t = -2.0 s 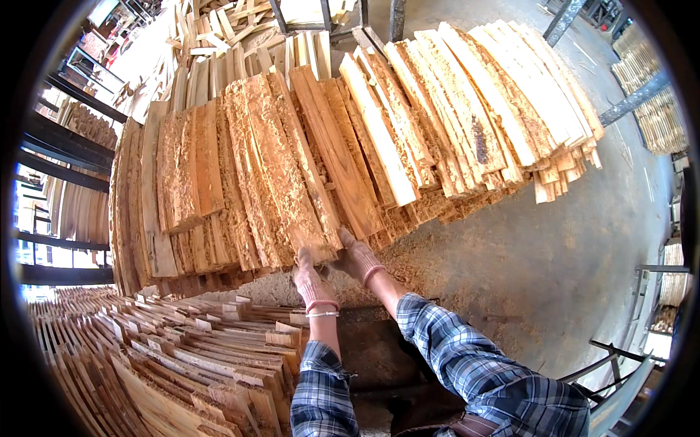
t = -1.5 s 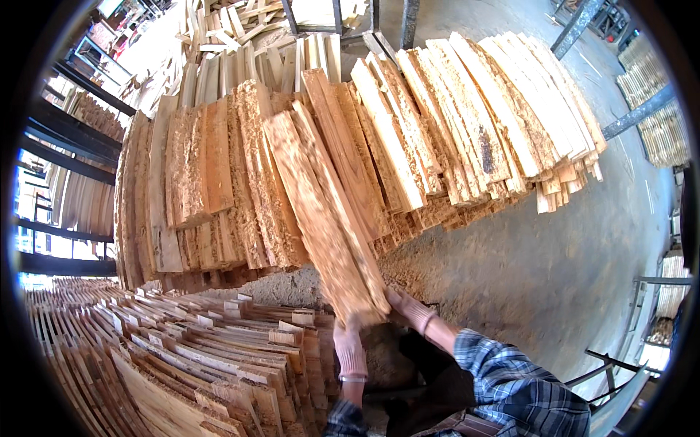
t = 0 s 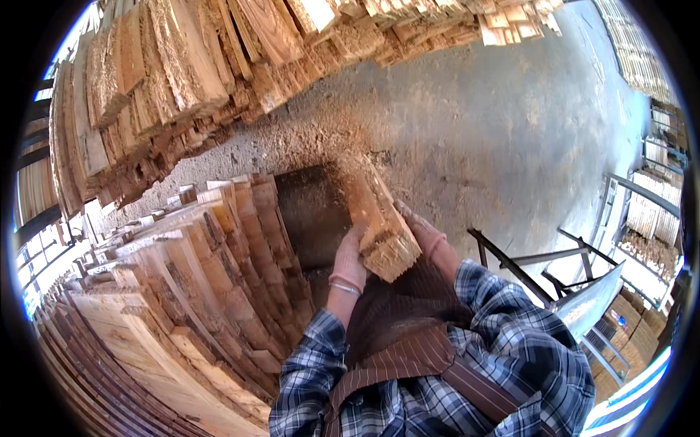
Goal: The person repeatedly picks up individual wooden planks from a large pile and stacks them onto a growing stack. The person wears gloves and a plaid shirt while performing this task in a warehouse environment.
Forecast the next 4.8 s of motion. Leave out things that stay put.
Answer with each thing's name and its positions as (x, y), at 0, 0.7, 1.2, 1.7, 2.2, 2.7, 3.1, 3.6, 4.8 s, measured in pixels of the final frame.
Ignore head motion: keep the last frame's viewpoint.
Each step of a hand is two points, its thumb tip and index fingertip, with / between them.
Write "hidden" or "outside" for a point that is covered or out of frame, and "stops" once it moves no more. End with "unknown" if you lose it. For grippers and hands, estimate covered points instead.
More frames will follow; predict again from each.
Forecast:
bundle of wooden planks: (377, 219) (380, 226) (210, 410) (252, 426) (256, 426) (266, 426) (259, 419) (257, 434) (178, 383)
single flat wooden plank: hidden hidden hidden hidden (189, 428) (172, 406) (185, 434) stops
left hand: (363, 223)/(373, 224) (375, 242)/(358, 223) outside/(241, 436) outside outside outside (263, 436)/(262, 430) outside outside/(213, 432)
right hand: (391, 227)/(384, 211) (395, 213)/(378, 211) (258, 409)/(234, 392) outside/(225, 423) (169, 369)/(154, 375) (135, 341)/(129, 351) (219, 412)/(205, 409) outside (187, 332)/(156, 291)

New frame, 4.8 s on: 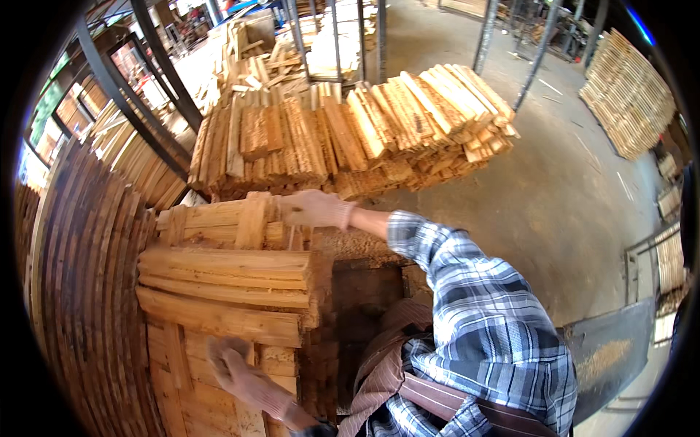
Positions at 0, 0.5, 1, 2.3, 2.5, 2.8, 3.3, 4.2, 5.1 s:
bundle of rough wooden planks: (372, 120) (372, 120) (372, 120) (364, 117) (367, 117) (363, 119) (361, 118) (377, 151) (374, 164)
left hand: (234, 351)/(217, 338) (385, 261)/(373, 248) (386, 180)/(366, 178) (366, 154)/(365, 160) (367, 156)/(362, 155) (362, 152)/(358, 154) (350, 151)/(344, 154) (371, 191)/(364, 188) (384, 192)/(372, 190)
right hand: (289, 221)/(282, 200) (433, 260)/(432, 255) (391, 153)/(400, 143) (374, 145)/(382, 147) (390, 149)/(393, 159) (395, 152)/(388, 163) (381, 149)/(381, 151) (389, 172)/(387, 179) (397, 175)/(391, 188)

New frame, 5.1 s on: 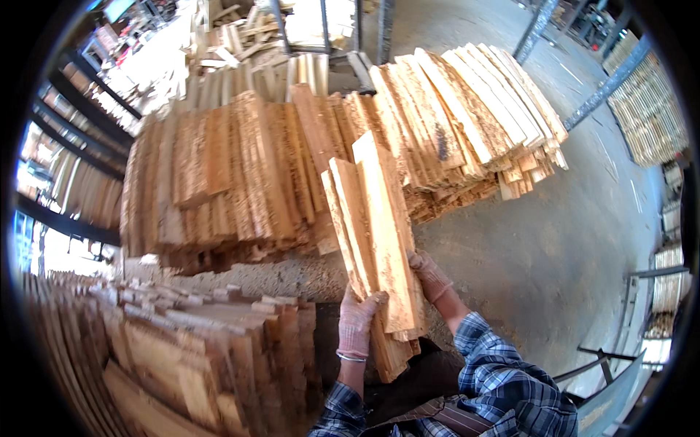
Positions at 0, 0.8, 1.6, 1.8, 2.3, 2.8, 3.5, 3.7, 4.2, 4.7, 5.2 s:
bundle of rough wooden planks: (374, 249) outside outside outside outside outside outside outside outside outside outside

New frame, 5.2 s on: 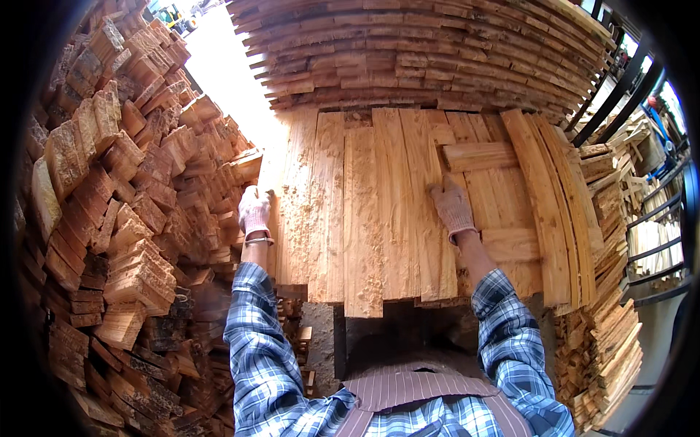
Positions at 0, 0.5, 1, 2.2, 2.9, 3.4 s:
bundle of wooden planks: (555, 202) (555, 202) (555, 202) (555, 202) (557, 212) (560, 218)
bundle of rough wooden planks: (361, 208) (360, 208) (356, 197) (353, 184) (347, 180) (347, 180)
left hand: (271, 189)/(263, 190) (270, 191)/(248, 180) (376, 308)/(355, 265) (343, 263)/(325, 242) (329, 254)/(319, 242) (311, 245)/(293, 226)
right hand: (434, 187)/(444, 176) (430, 193)/(436, 184) (379, 291)/(366, 271) (460, 205)/(470, 187) (547, 198)/(551, 176) (577, 217)/(586, 206)

